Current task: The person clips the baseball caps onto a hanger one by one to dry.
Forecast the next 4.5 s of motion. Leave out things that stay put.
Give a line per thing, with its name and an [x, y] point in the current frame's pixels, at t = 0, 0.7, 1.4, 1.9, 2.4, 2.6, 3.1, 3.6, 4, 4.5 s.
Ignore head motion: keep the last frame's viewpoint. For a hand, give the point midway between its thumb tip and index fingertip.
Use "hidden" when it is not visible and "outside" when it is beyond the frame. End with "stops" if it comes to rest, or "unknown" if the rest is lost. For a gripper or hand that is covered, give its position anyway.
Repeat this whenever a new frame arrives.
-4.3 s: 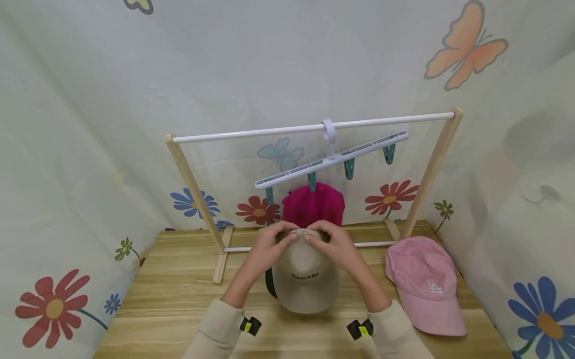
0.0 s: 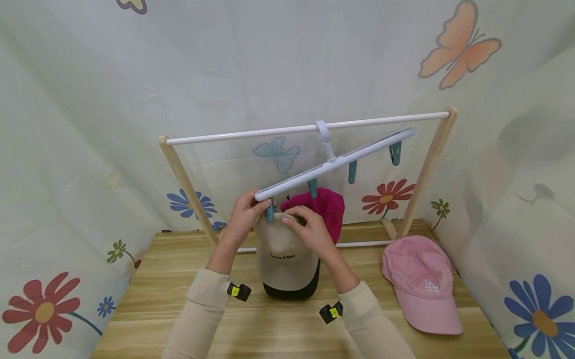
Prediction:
beige baseball cap: [285, 252] [279, 253] [275, 253] [273, 248] [269, 243] [274, 239] stops
white hanger with teal clips: [334, 164] [328, 163] [325, 162] [320, 160] [307, 158] [308, 157] [314, 156] stops
left hand: [276, 200] [273, 201] [272, 203] [268, 202] [257, 200] [253, 200] [252, 213] [265, 241] [280, 253] [291, 260]
right hand: [287, 216] [284, 219] [286, 221] [293, 222] [307, 229] [309, 233] [316, 242] [323, 246] [333, 249] [342, 252]

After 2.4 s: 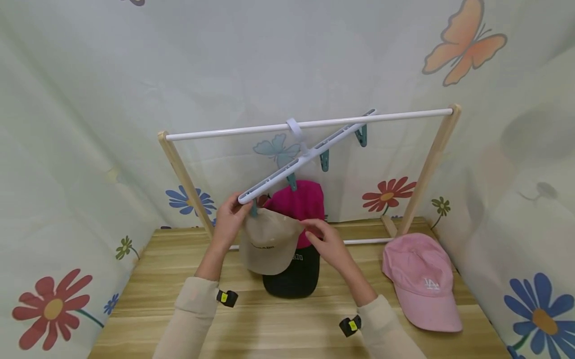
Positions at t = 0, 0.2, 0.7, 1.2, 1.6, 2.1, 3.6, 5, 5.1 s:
left hand: [257, 198] [254, 197] [252, 211] [265, 239] [280, 250] [291, 258] [310, 249] [334, 247] [337, 248]
right hand: [307, 227] [310, 231] [316, 239] [323, 244] [334, 247] [342, 249] [370, 244] [403, 231] [405, 231]

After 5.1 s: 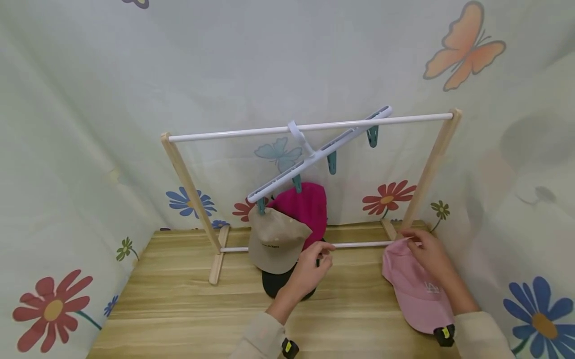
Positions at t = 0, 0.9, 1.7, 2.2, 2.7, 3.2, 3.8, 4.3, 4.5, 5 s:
light pink LA baseball cap: [414, 282] [414, 282] [414, 282] [414, 282] [414, 282] [419, 284] [421, 283] [424, 286] [425, 288] [424, 291]
left hand: [337, 250] [348, 252] [363, 253] [373, 253] [382, 249] [385, 252] [392, 250] stops
right hand: [405, 234] [419, 234] [423, 232] [424, 235] [425, 234] [417, 231] [416, 236] [419, 240] [417, 239] [410, 239]

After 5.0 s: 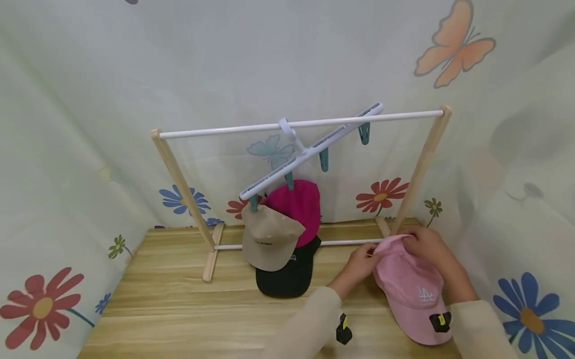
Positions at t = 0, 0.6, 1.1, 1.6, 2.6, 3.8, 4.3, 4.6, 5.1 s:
light pink LA baseball cap: [411, 286] [395, 281] [372, 271] [354, 261] [338, 259] [324, 258] [324, 254] stops
left hand: [384, 249] [370, 247] [353, 240] [340, 236] [334, 229] [325, 223] [322, 218] stops
right hand: [403, 236] [389, 233] [375, 229] [364, 227] [349, 227] [341, 229] [339, 222] [338, 219] [337, 216]

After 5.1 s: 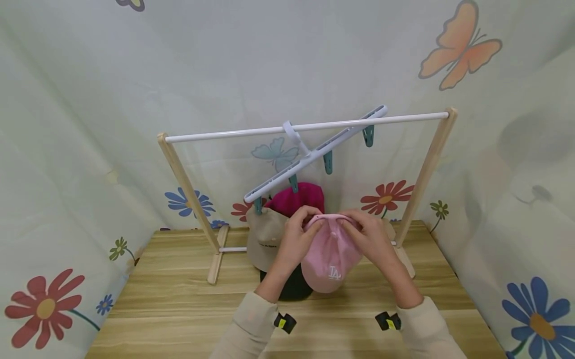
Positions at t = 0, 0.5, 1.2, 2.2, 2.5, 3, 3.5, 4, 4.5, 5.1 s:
light pink LA baseball cap: [330, 252] [331, 249] [331, 247] [332, 240] [333, 238] [334, 236] [335, 232] [335, 229] [337, 227] [341, 227]
left hand: [326, 217] [327, 213] [327, 211] [329, 203] [329, 201] [329, 198] [330, 196] [330, 192] [329, 186] [325, 171]
right hand: [342, 218] [342, 214] [342, 211] [343, 204] [344, 202] [343, 198] [344, 195] [344, 193] [345, 191] [349, 193]

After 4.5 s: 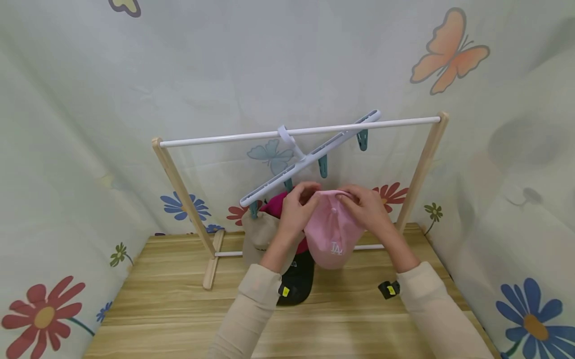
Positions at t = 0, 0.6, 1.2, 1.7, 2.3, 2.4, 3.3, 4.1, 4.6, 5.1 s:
light pink LA baseball cap: [332, 229] [336, 230] [338, 232] [337, 233] [333, 235] [331, 236] [325, 237] [324, 236] stops
white hanger with teal clips: [306, 161] [306, 161] [306, 160] [304, 161] [297, 168] [295, 169] [294, 173] [294, 173] stops
left hand: [324, 189] [320, 174] [325, 162] [323, 160] [316, 169] [317, 170] [320, 176] stops
right hand: [340, 194] [344, 196] [346, 198] [346, 199] [341, 202] [339, 202] [330, 202] [328, 194] stops

